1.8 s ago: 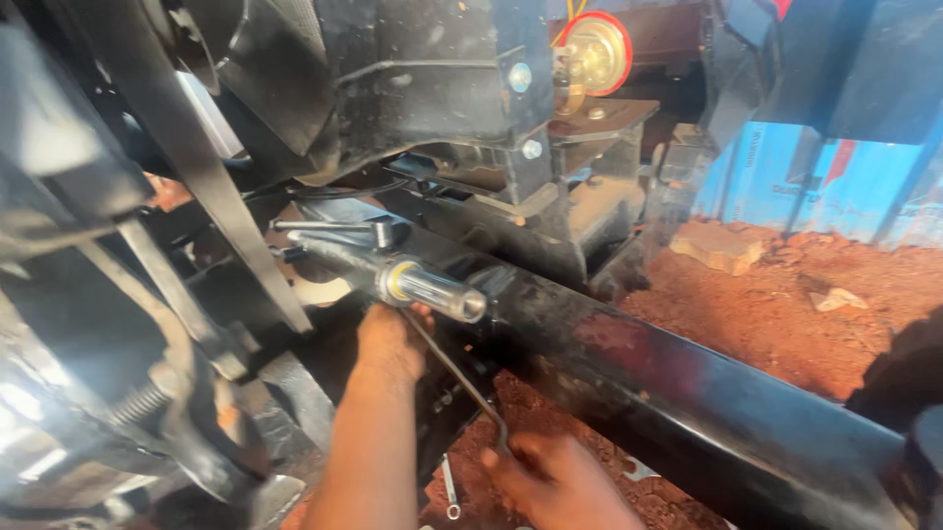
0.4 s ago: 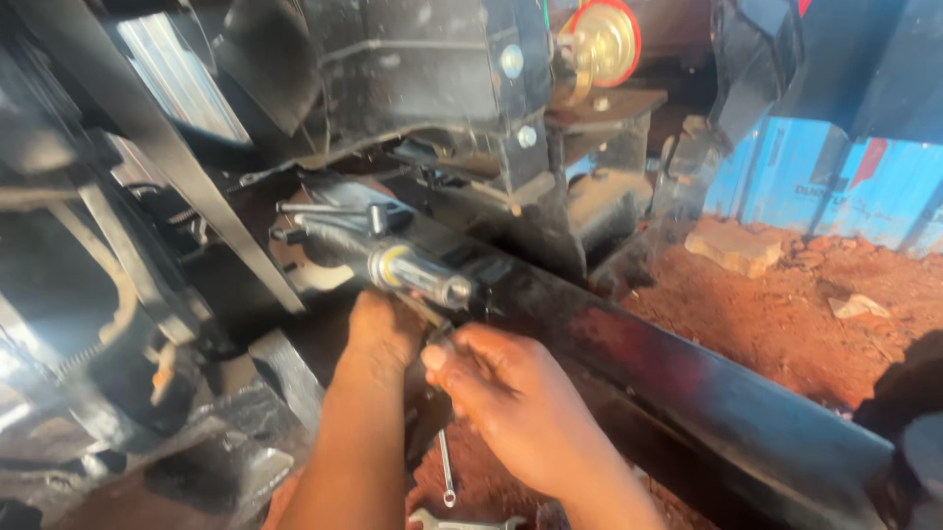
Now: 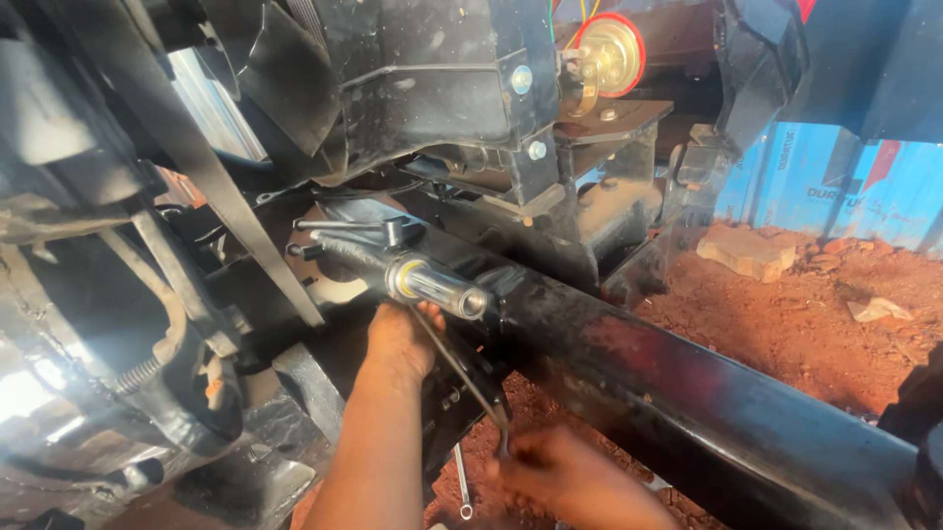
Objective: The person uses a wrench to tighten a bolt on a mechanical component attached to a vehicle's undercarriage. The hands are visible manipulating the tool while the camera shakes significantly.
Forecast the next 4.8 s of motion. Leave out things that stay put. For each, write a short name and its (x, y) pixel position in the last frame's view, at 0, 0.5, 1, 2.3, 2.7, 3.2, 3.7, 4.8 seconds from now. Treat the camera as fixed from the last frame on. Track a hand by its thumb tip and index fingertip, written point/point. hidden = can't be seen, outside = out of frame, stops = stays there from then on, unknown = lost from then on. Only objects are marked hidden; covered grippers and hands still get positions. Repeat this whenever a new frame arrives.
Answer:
long offset ring wrench: (458, 370) (460, 367) (458, 359) (414, 318) (442, 364) (446, 360) (435, 365) (396, 319)
left hand: (404, 288)/(416, 291) (401, 288)/(413, 287) (391, 287)/(403, 285) (388, 276)/(397, 273) (390, 272)/(399, 275) (387, 280)/(398, 269) (385, 282)/(395, 284) (375, 281)/(387, 274)
right hand: (489, 458)/(505, 481) (490, 462)/(501, 484) (497, 447)/(508, 475) (446, 387)/(467, 414) (477, 463)/(490, 482) (479, 452)/(486, 465) (465, 452)/(489, 479) (419, 401)/(440, 424)

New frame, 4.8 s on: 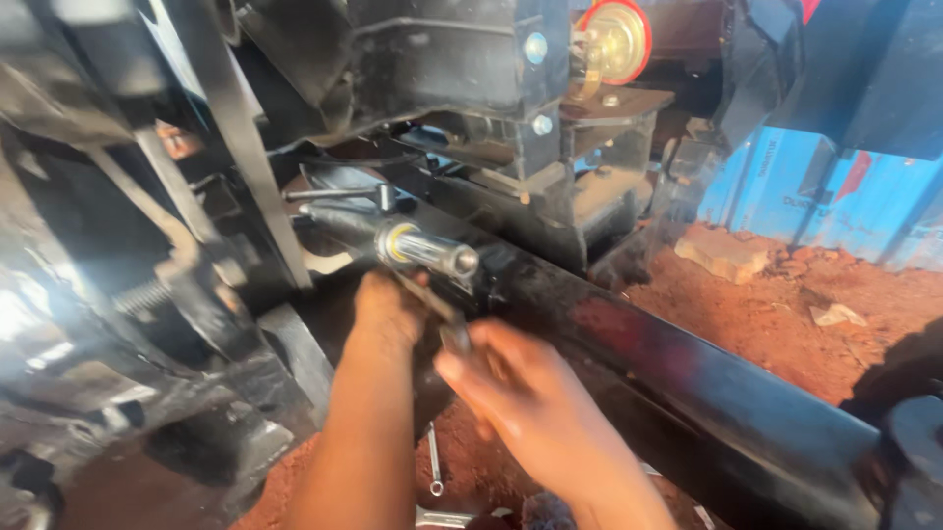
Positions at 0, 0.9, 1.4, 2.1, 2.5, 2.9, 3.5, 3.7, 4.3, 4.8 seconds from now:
long offset ring wrench: (433, 303) (427, 315) (437, 295) (419, 305) (441, 351) (425, 325) (428, 332) (444, 345) (438, 349) (410, 302)
right hand: (455, 383)/(471, 406) (467, 396)/(481, 422) (458, 360)/(466, 381) (447, 376)/(475, 406) (465, 442)/(480, 471) (456, 404)/(471, 427) (445, 414)/(453, 424) (469, 426)/(481, 455) (472, 433)/(483, 461) (423, 362)/(433, 376)

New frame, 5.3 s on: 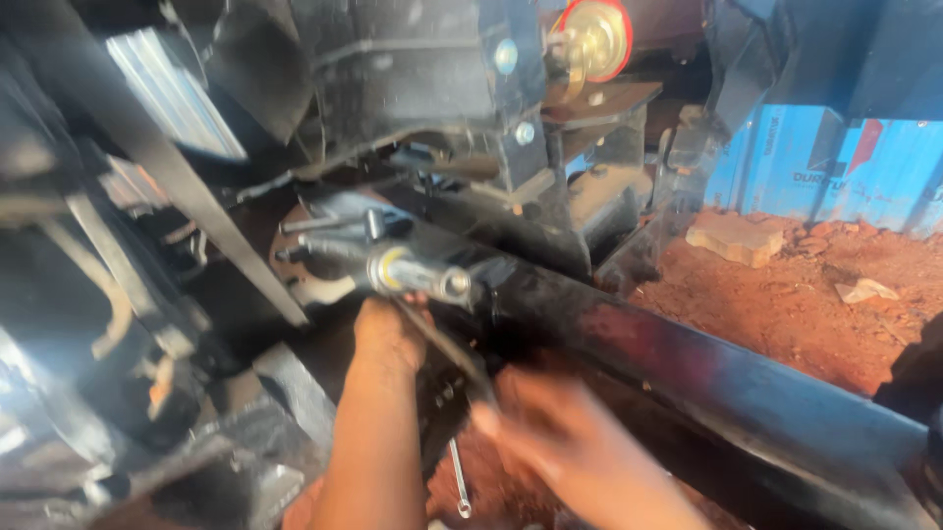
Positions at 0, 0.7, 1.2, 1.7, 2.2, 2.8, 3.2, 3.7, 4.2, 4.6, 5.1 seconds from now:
long offset ring wrench: (443, 344) (445, 374) (451, 367) (418, 330) (451, 350) (448, 357) (446, 357) (433, 330) (445, 370) (426, 353) (431, 331)
left hand: (396, 289)/(404, 287) (389, 284)/(399, 285) (384, 282)/(398, 285) (380, 286)/(393, 284) (386, 275)/(400, 275) (386, 281)/(397, 282) (382, 286)/(392, 285) (386, 279)/(397, 278) (387, 277)/(396, 282) (376, 286)/(387, 281) (378, 286)/(393, 278)
right hand: (483, 424)/(499, 445) (480, 462)/(497, 486) (492, 463)/(506, 475) (447, 405)/(473, 417) (480, 426)/(511, 464) (473, 442)/(495, 472) (491, 451)/(506, 475) (457, 404)/(479, 409) (479, 470)/(493, 485) (474, 440)/(493, 423) (465, 422)/(470, 423)

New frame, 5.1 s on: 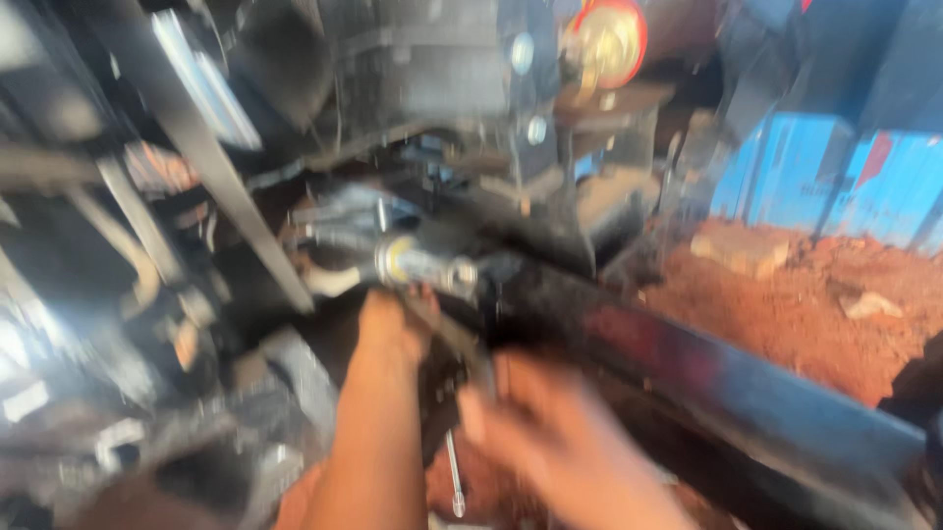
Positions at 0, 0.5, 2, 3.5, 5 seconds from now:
long offset ring wrench: (445, 330) (448, 369) (445, 356) (429, 332) (441, 359)
right hand: (476, 421)/(480, 422) (468, 462)/(488, 492) (464, 440)/(487, 463) (445, 407)/(464, 429) (459, 443)/(474, 463)

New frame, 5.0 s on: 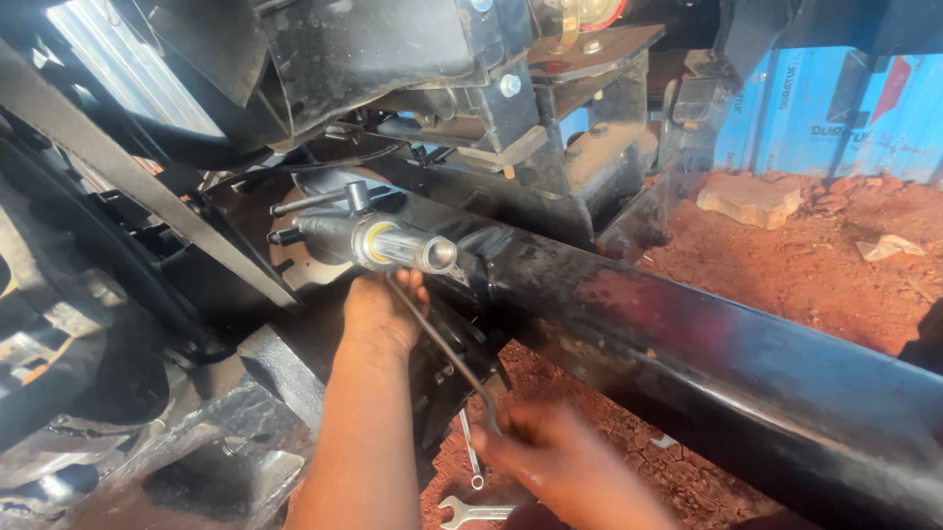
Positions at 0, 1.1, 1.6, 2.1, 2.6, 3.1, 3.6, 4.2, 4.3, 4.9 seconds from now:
long offset ring wrench: (442, 344) (444, 354) (400, 306) (438, 349) (441, 354) (395, 301) (439, 356) (424, 325) (442, 338) (402, 307)
left hand: (379, 258)/(396, 260) (379, 270)/(389, 271) (380, 266)/(397, 270) (377, 262)/(391, 264) (379, 272)/(388, 268) (380, 279)/(393, 272) (376, 269)/(386, 266) (355, 273)/(371, 267) (368, 258)/(380, 256) (361, 249)/(375, 250)
right hand: (468, 430)/(486, 449) (472, 442)/(478, 463) (429, 390)/(447, 396) (459, 438)/(488, 465) (480, 451)/(494, 469) (420, 366)/(442, 388) (478, 460)/(492, 472) (463, 400)/(482, 428) (483, 415)/(499, 444) (408, 354)/(419, 315)

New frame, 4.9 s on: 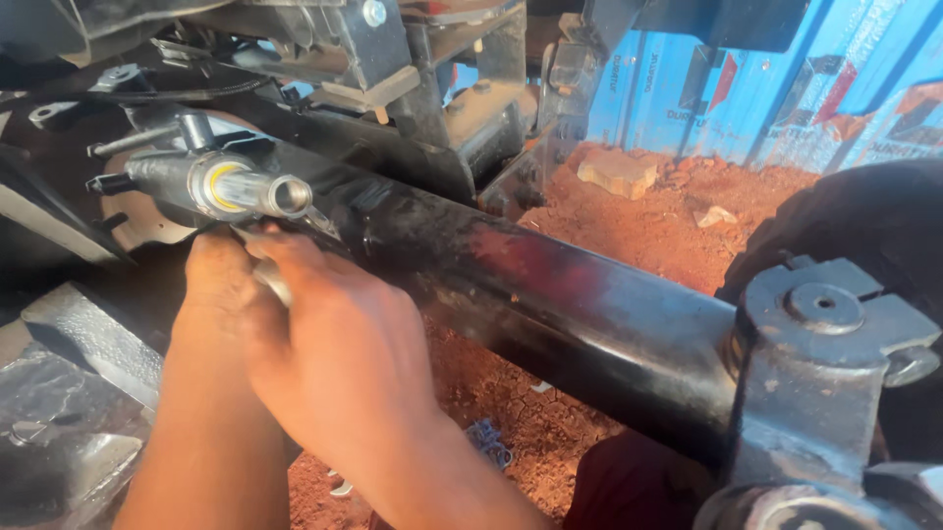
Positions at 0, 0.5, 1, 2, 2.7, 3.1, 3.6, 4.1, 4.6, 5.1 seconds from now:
long offset ring wrench: (261, 259) (312, 305) (299, 296) (303, 307) (298, 304) (286, 289) (305, 303) (263, 282) (231, 252) (306, 303)
left hand: (226, 204)/(244, 206) (231, 222)/(252, 213) (223, 220)/(239, 219) (232, 215)/(248, 214) (229, 215)/(246, 215) (222, 211)/(244, 213) (225, 208)/(248, 211) (213, 227)/(237, 222) (236, 218)/(268, 217) (230, 216)/(252, 211)
right hand: (270, 310)/(283, 268) (361, 381)/(366, 365) (322, 372)/(340, 365) (343, 413)/(348, 392) (335, 405)/(350, 390) (294, 374)/(319, 367) (340, 404)/(356, 385) (276, 359)/(302, 348) (213, 270)/(260, 284) (347, 397)/(352, 382)

